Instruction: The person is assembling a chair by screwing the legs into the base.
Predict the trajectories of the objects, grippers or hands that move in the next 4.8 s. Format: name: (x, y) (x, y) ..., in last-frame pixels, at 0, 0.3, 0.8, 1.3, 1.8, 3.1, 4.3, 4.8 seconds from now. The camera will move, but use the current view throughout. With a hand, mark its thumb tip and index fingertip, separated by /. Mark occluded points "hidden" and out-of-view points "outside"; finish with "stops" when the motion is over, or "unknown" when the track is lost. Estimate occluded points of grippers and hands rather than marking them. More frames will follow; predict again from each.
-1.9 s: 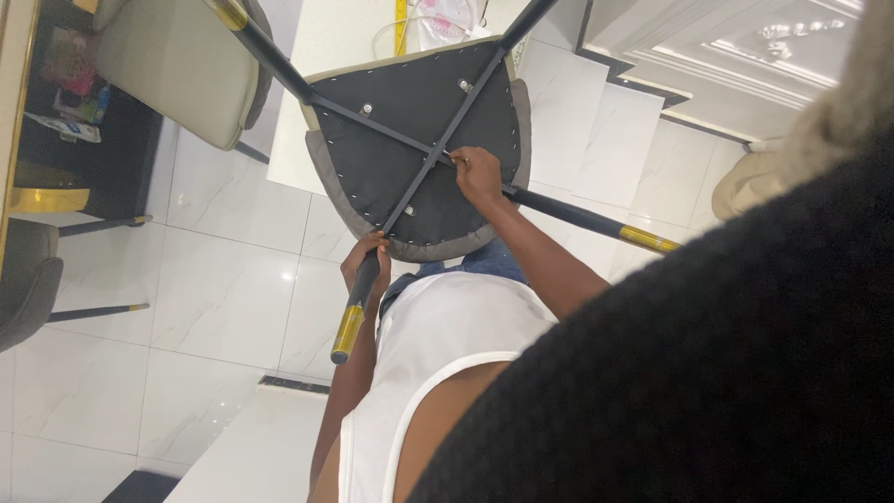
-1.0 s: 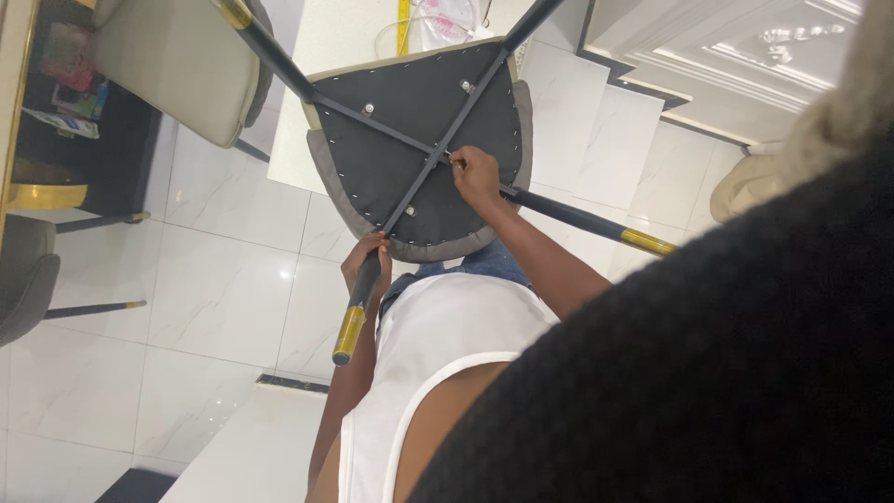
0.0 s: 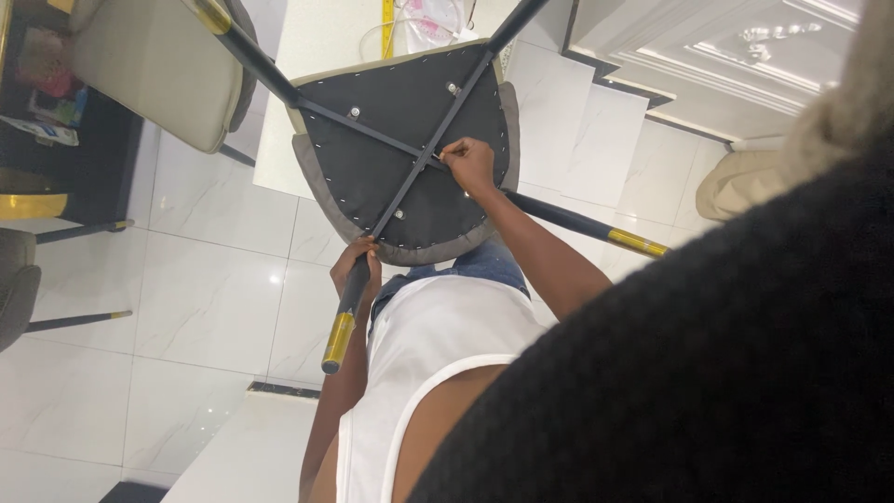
metal hex key: (439, 155) (454, 144) (459, 134) (454, 135) (432, 153) (444, 137) stops
right hand: (446, 152)/(445, 149) (444, 151)/(445, 148) (444, 145)/(445, 143) (444, 139)/(445, 135) (444, 143)/(439, 142) (445, 121)/(439, 130) (451, 118)/(448, 134) (443, 124)/(447, 140)

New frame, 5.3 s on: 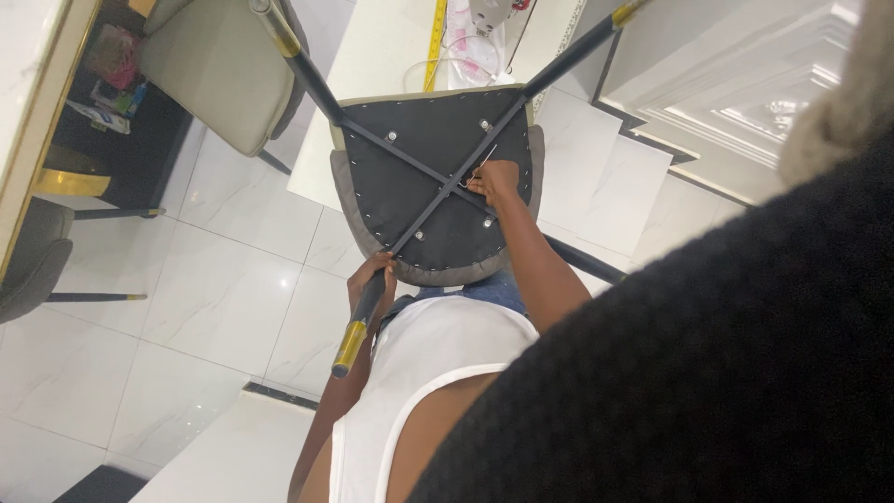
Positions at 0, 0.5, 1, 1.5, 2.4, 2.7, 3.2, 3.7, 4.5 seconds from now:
metal hex key: (481, 163) (483, 159) (464, 178) (462, 187) (463, 184) (466, 184) (465, 180) stops
right hand: (484, 164)/(476, 168) (481, 166)/(480, 161) (474, 174)/(471, 168) (470, 193)/(468, 189) (468, 189)/(468, 186) (478, 175)/(475, 173) (472, 171)/(471, 170) stops

